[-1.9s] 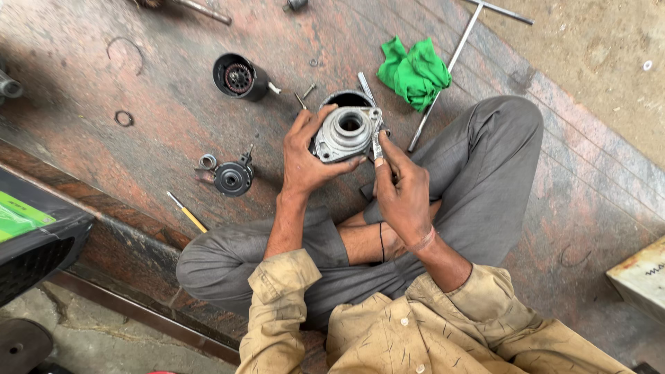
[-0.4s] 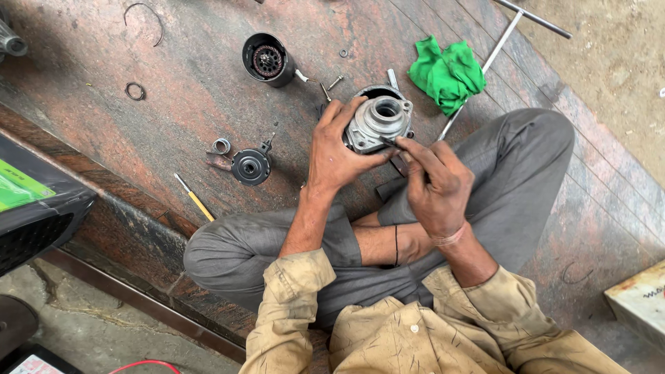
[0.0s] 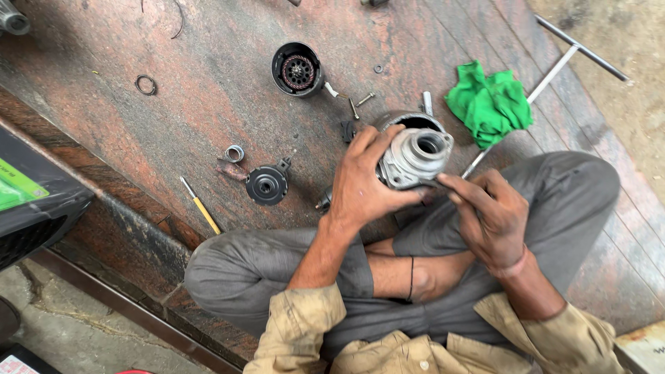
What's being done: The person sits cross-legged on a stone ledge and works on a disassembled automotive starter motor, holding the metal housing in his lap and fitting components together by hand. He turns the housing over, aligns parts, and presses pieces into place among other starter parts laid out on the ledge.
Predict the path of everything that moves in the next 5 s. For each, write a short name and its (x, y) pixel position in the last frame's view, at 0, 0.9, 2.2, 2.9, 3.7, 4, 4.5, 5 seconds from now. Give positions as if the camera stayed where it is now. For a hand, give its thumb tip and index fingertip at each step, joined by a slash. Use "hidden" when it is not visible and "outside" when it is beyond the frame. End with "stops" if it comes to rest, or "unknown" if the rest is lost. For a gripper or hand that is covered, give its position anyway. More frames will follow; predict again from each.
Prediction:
silver starter motor housing: (417, 157) (424, 167) (420, 162) (410, 162) (402, 163) (403, 163) (400, 164) (398, 163)
thin flat metal scraper blade: (433, 182) (426, 198) (448, 191) (440, 186) (429, 178) (431, 175) (424, 178) (424, 177)
left hand: (424, 195)/(401, 127) (427, 208)/(407, 133) (426, 198)/(403, 131) (423, 198)/(396, 133) (416, 197)/(390, 134) (417, 197)/(391, 134) (413, 198)/(390, 135) (411, 197)/(388, 132)
right hand: (455, 192)/(443, 177) (437, 200)/(447, 194) (445, 192)/(457, 185) (452, 181)/(455, 175) (434, 173)/(439, 171) stops

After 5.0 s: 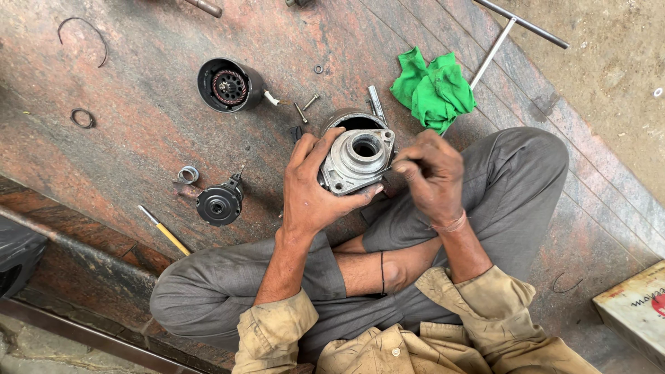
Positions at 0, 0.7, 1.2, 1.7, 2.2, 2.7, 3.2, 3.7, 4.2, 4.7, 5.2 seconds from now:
thin flat metal scraper blade: (388, 169) (395, 164) (395, 162) (397, 151) (390, 154) (389, 146) (389, 143) (414, 128) (388, 153) (384, 166) (380, 147)
left hand: (376, 191)/(343, 130) (375, 191)/(342, 129) (374, 192)/(342, 130) (372, 190)/(339, 131) (368, 189)/(338, 129) (367, 187)/(337, 127) (367, 184)/(338, 127) (367, 187)/(339, 130) (361, 181)/(335, 129) stops
right hand: (393, 162)/(400, 160) (408, 154)/(410, 154) (404, 153)/(405, 151) (405, 147)/(405, 147) (394, 148)/(398, 146) (392, 137)/(397, 136) (391, 138)/(394, 135) (430, 129)/(413, 130) (392, 166)/(395, 142) (386, 183)/(389, 161) (387, 161)/(385, 142)

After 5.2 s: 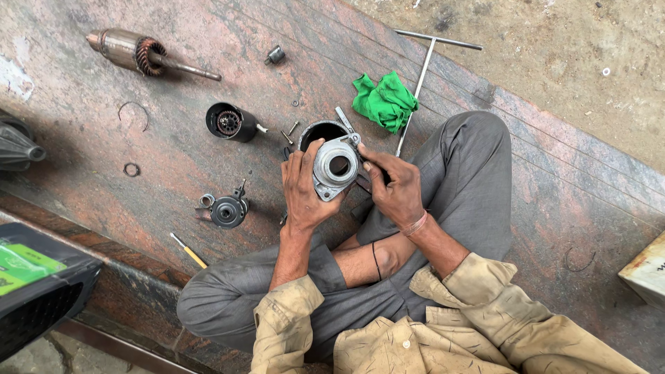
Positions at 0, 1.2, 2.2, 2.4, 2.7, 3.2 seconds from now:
silver starter motor housing: (337, 166) (330, 167) (329, 175) (329, 177) (331, 180) (337, 184)
thin flat metal scraper blade: (359, 154) (356, 172) (354, 168) (334, 151) (352, 161) (348, 164)
left hand: (353, 184)/(320, 140) (351, 195)/(303, 141) (344, 187)/(314, 149) (344, 191)/(316, 152) (347, 201)/(318, 153) (353, 201)/(307, 151)
right hand: (368, 164)/(362, 148) (362, 183)/(360, 165) (369, 179)/(356, 158) (356, 167)/(341, 148) (382, 180)/(361, 162) (394, 180)/(360, 165)

